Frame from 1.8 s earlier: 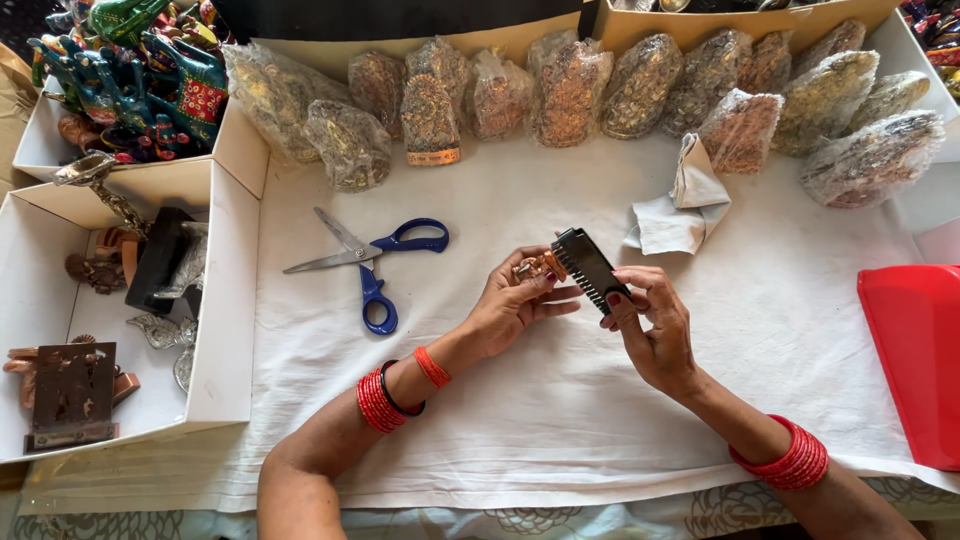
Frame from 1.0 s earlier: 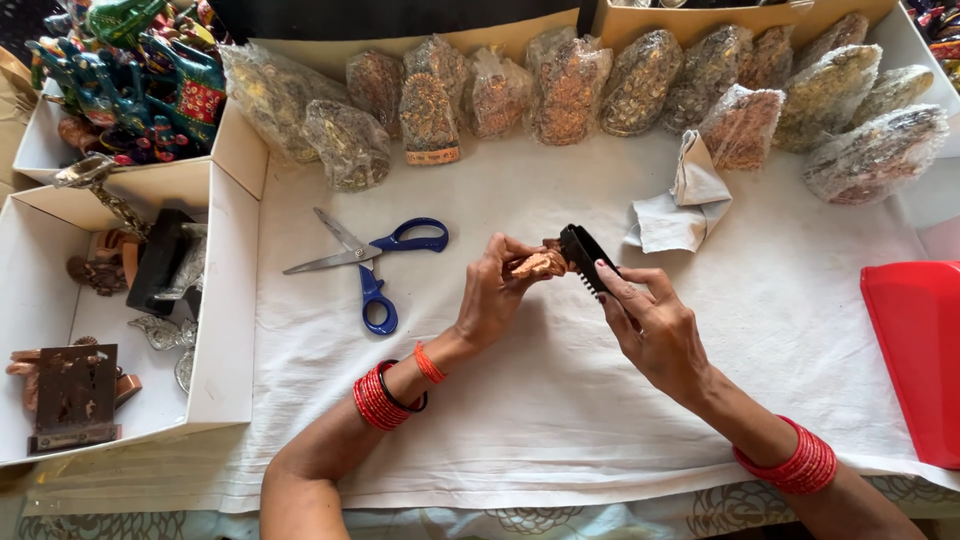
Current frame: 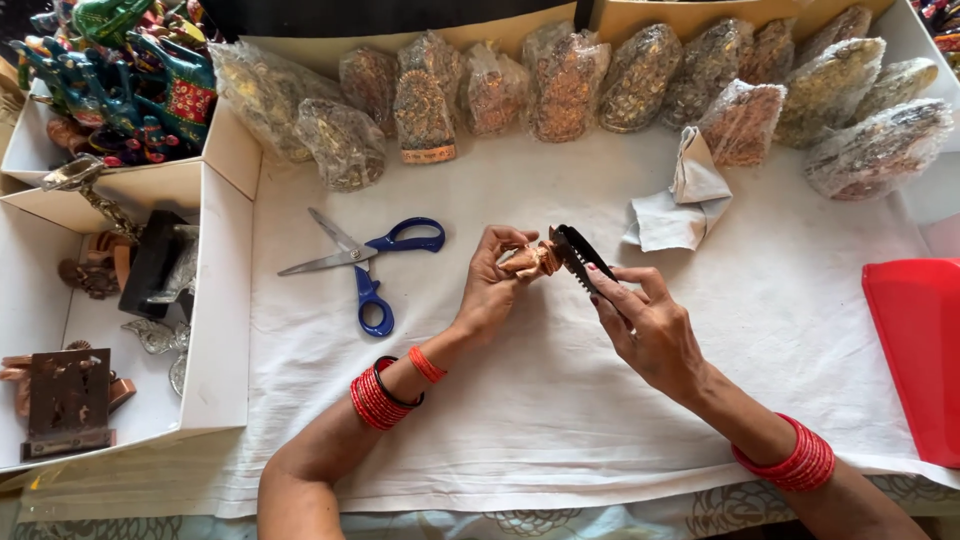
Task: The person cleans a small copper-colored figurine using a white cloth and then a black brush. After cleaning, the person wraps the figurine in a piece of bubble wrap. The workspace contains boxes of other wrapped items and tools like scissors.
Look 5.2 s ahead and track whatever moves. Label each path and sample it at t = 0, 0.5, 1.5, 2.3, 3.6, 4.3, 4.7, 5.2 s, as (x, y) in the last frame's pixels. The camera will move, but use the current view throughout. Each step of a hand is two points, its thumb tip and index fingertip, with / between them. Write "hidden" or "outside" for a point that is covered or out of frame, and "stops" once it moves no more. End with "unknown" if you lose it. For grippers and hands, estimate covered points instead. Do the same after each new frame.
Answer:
small copper figurine: (531, 260) (559, 283) (545, 266) (567, 256) (542, 223) (556, 208) (559, 208) (552, 214)
black brush: (582, 261) (585, 253) (566, 263) (601, 228) (561, 185) (536, 220) (539, 218) (555, 203)
left hand: (538, 273)/(524, 241) (566, 296)/(568, 258) (547, 272)/(545, 246) (570, 249)/(575, 228) (516, 209)/(545, 194) (491, 201)/(548, 197) (493, 200)/(553, 195) (497, 199)/(556, 193)
right hand: (596, 303)/(592, 270) (595, 292)/(587, 259) (576, 314)/(574, 280) (607, 261)/(613, 229) (569, 219)/(573, 188) (553, 259)/(554, 235) (558, 257)/(556, 236) (575, 241)/(576, 216)

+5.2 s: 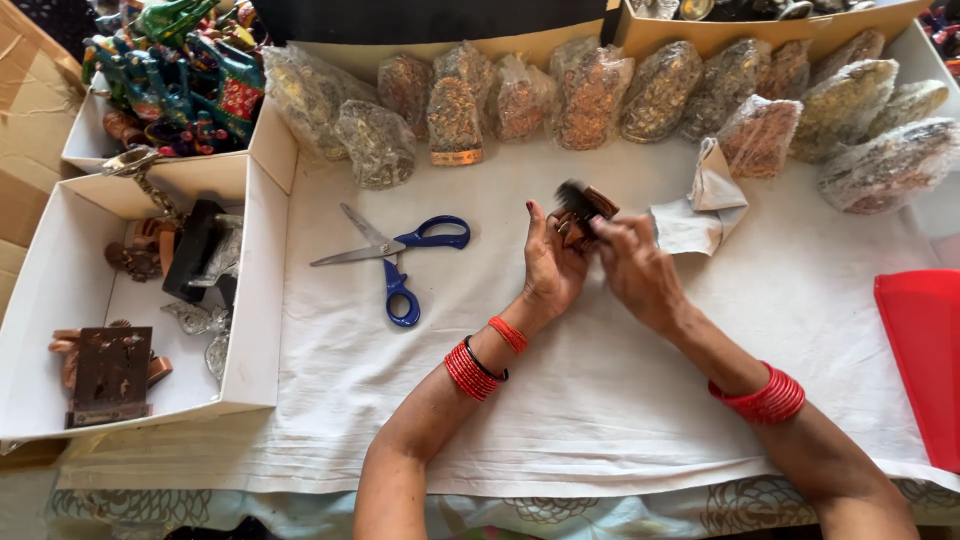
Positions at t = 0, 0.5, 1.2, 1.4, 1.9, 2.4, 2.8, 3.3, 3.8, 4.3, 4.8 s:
small copper figurine: (579, 219) (576, 227) (576, 228) (593, 212) (596, 212) (583, 230) (583, 217) (595, 232) (564, 221) (558, 217) (557, 212)
black brush: (582, 208) (605, 203) (596, 206) (579, 224) (574, 222) (612, 206) (628, 203) (595, 223) (562, 252) (561, 246) (563, 237)
left hand: (526, 203)/(584, 200) (522, 202)/(579, 203) (526, 201)/(581, 204) (530, 203)/(586, 209) (531, 202)/(588, 203) (529, 202)/(587, 204) (567, 212)/(570, 214) (575, 226)/(604, 220) (505, 198)/(575, 199) (497, 194)/(565, 195) (493, 191)/(551, 179)
right hand: (600, 246)/(602, 222) (614, 234)/(619, 206) (608, 241)/(611, 219) (592, 261)/(592, 242) (593, 257)/(597, 235) (622, 237)/(627, 208) (638, 234)/(647, 205) (609, 254)/(618, 229) (578, 284)/(576, 242) (576, 278)/(576, 236) (575, 271)/(576, 232)

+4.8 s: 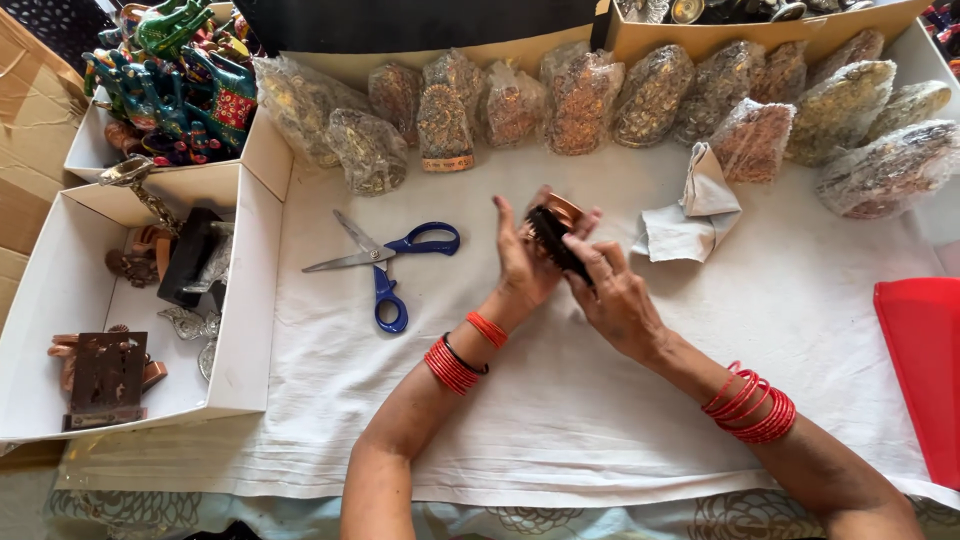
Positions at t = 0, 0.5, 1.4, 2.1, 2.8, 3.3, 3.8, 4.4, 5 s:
small copper figurine: (554, 219) (551, 220) (550, 249) (549, 219) (555, 236) (553, 231) (554, 235) (562, 251) (569, 253)
black brush: (558, 243) (554, 249) (567, 244) (552, 258) (574, 230) (565, 237) (560, 244) (576, 232) (580, 235)
left hand: (490, 200)/(547, 186) (495, 197)/(561, 189) (509, 202)/(585, 206) (488, 193)/(544, 189) (513, 201)/(570, 204) (504, 200)/(567, 202) (496, 203)/(567, 202) (528, 206)/(595, 213) (544, 204)/(608, 218)
right hand: (571, 277)/(571, 238) (564, 284)/(569, 236) (575, 273)/(582, 232) (567, 293)/(566, 248) (586, 266)/(593, 224) (580, 274)/(584, 232) (574, 279)/(578, 238) (586, 265)/(593, 224) (586, 266)/(593, 226)

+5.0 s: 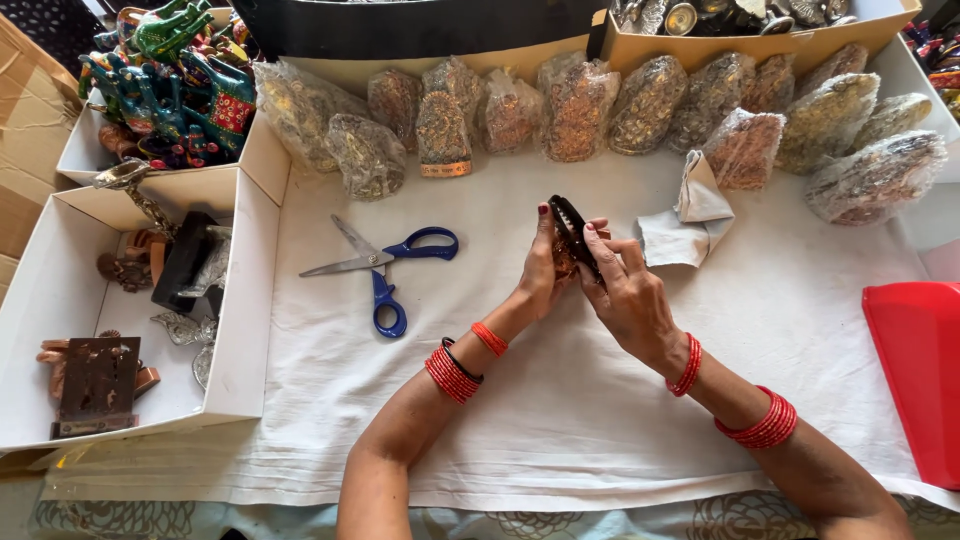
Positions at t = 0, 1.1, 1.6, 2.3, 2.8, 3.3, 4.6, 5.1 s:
small copper figurine: (564, 255) (567, 253) (558, 246) (555, 232) (565, 243) (558, 249) stops
black brush: (576, 237) (585, 223) (586, 221) (595, 216) (591, 219) (585, 224) (579, 228) (575, 231)
left hand: (539, 207)/(603, 221) (545, 205)/(595, 225) (528, 199)/(582, 213) (518, 198)/(581, 204) (555, 224)/(581, 224) (550, 235)/(557, 240) (542, 228)/(551, 240) (544, 227)/(566, 224)
right hand: (581, 268)/(589, 228) (589, 255)/(601, 212) (589, 252)/(601, 211) (600, 248)/(614, 206) (593, 252)/(610, 206) (588, 258)/(605, 212) (584, 261)/(599, 219) (578, 264)/(595, 218)

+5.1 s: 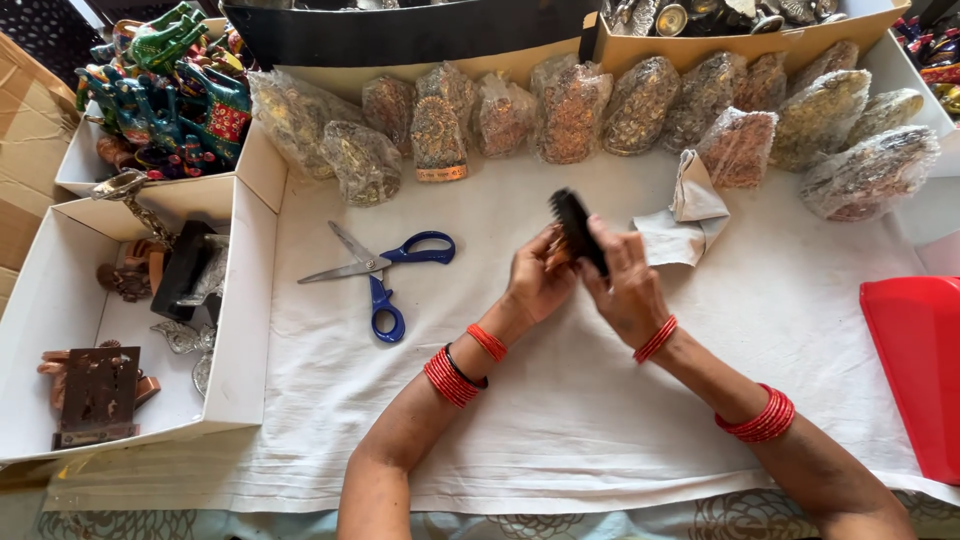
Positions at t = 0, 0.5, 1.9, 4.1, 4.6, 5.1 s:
small copper figurine: (558, 251) (557, 253) (557, 251) (594, 300) (582, 294) (582, 294)
black brush: (579, 229) (573, 236) (577, 229) (854, 288) stops
left hand: (548, 227)/(570, 223) (549, 218)/(588, 221) (554, 220)/(585, 214) (601, 311)/(604, 304) (597, 369)/(595, 355) (598, 398)/(593, 384)

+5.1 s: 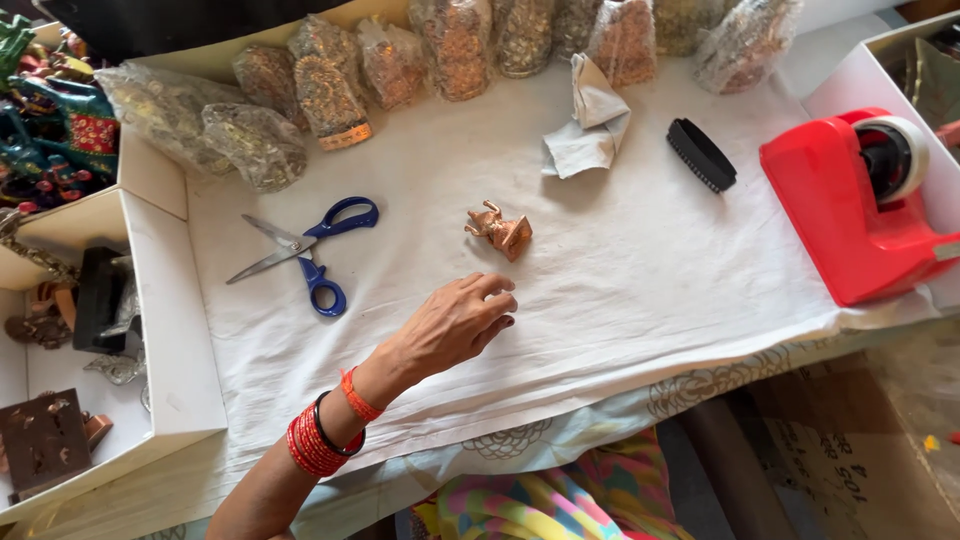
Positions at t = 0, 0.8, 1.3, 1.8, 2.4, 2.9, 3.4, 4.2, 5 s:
small copper figurine: (499, 231) (499, 231) (487, 238) (564, 152) stops
white cloth: (588, 126) (588, 126) (588, 126) (618, 77) (643, 100) stops
piece of bubble wrap: hidden (443, 206) (406, 215) (426, 196) (473, 222) (482, 217) (502, 221) stops
left hand: (511, 324)/(504, 313) (422, 218)/(434, 197) (374, 177)/(369, 183) (433, 214)/(420, 191) (455, 243)/(458, 168) (472, 253)/(458, 174) (449, 252)/(444, 174) (475, 166)/(465, 171) (472, 207)/(456, 157)
right hand: (937, 347)/(926, 336) (528, 197)/(518, 188) (492, 270)/(474, 208) (557, 173)/(564, 111) (548, 175)/(539, 177) (549, 197)/(535, 179) (537, 202)/(547, 151) (496, 309)/(459, 278) (499, 309)/(465, 268)

